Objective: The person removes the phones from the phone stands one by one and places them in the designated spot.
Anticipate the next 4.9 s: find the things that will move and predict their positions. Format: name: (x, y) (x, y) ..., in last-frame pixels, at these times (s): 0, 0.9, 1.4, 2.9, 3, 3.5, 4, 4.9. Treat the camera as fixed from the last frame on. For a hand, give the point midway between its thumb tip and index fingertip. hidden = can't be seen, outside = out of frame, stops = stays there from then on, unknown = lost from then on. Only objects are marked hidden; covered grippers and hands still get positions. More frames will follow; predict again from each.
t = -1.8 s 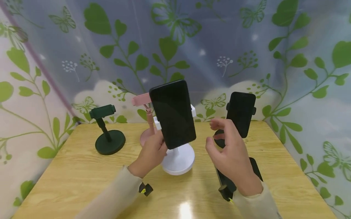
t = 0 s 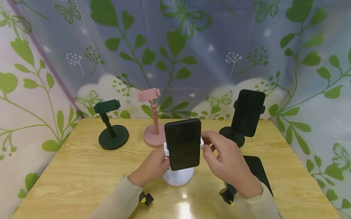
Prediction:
left hand: (180, 148) (160, 138) (167, 149) (167, 146) (167, 146) (166, 147) stops
right hand: (200, 140) (198, 140) (198, 141) (197, 145) (198, 145) (197, 145) (197, 146) (198, 142)

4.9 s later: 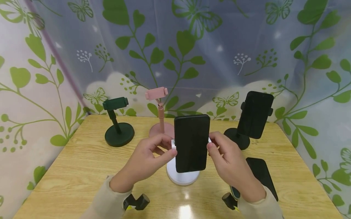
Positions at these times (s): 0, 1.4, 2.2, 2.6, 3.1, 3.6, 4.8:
right hand: (205, 142) (205, 144) (207, 126) (195, 112) (176, 121) (180, 132) (182, 133)

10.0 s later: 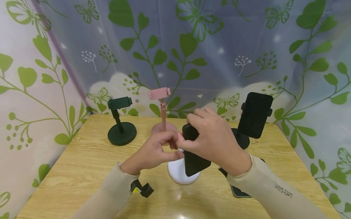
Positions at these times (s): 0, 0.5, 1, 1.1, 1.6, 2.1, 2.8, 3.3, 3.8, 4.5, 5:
white phone stand: (182, 166) (182, 166) (182, 166) (182, 166) (181, 166) (181, 166) (183, 164) (185, 160) stops
black smartphone: (196, 149) (200, 151) (200, 150) (200, 150) (199, 152) (198, 152) (205, 165) (227, 170) (239, 163) (272, 164) (291, 175)
left hand: (182, 149) (183, 149) (184, 148) (184, 148) (184, 148) (184, 148) (186, 143) (186, 140) (187, 144) stops
right hand: (189, 133) (189, 134) (189, 134) (189, 134) (190, 135) (190, 136) (196, 140) (214, 135) (226, 136) (258, 139) (274, 150)

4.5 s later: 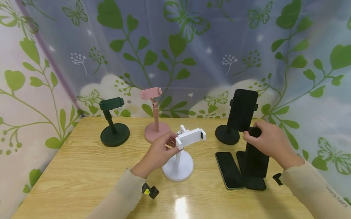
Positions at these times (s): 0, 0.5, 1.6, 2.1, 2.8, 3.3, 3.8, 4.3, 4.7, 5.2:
white phone stand: (178, 156) (179, 158) (178, 156) (175, 155) (176, 159) (181, 156) (189, 141) (192, 126) (194, 121) (198, 114)
black smartphone: (257, 154) (275, 164) (275, 174) stops
left hand: (181, 142) (181, 142) (181, 142) (181, 143) (181, 146) (184, 144) (190, 132) (190, 120) (188, 118) (186, 124)
right hand: (246, 134) (262, 144) (256, 154) (256, 154) (237, 152) (206, 146) (210, 136) (213, 135) (212, 137) (211, 138)

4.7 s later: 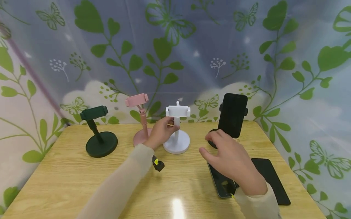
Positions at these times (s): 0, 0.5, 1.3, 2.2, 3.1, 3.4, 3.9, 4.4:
black phone stand: (215, 136) (215, 136) (215, 136) (223, 139) (214, 161) (203, 183) (151, 189) (149, 184)
black smartphone with notch: (233, 115) (233, 115) (233, 115) (232, 115) (236, 130) (209, 144) (169, 153) (167, 153)
left hand: (178, 123) (175, 130) (187, 146) (219, 106) (220, 118) (195, 130) (157, 143) (154, 144)
right hand: (201, 144) (200, 145) (204, 143) (242, 125) (249, 126) (239, 133) (208, 135) (191, 137)

